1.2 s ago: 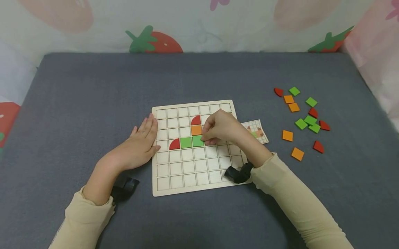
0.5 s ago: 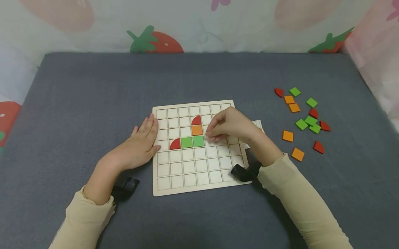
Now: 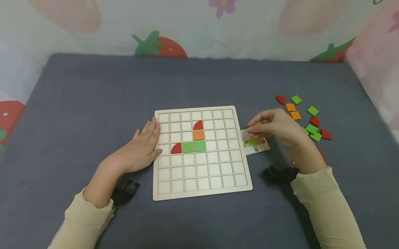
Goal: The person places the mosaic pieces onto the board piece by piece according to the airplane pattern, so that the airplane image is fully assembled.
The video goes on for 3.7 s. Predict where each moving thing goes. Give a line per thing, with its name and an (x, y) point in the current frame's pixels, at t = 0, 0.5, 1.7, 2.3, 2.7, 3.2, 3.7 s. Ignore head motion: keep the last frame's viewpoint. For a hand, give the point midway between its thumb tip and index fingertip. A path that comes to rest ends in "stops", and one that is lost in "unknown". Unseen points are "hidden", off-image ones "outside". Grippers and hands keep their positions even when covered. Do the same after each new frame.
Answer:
green square tile: (304, 131) hidden (302, 132) (300, 132) (298, 131) (294, 126) hidden
right hand: (242, 129) (274, 123) (292, 128) (289, 131) (289, 129) (286, 125) unknown

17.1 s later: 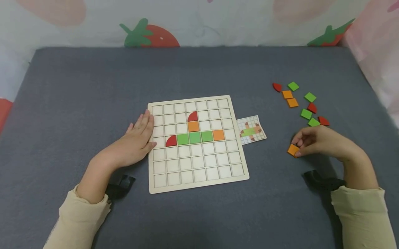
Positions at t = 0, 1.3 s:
right hand: (285, 148) (279, 143)

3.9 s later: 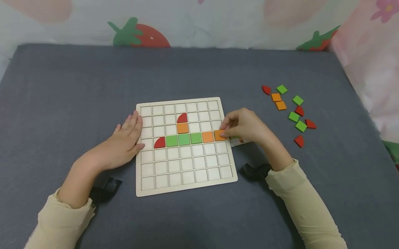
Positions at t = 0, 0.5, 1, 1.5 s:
right hand: (217, 133) (223, 127) (257, 108) (265, 97)

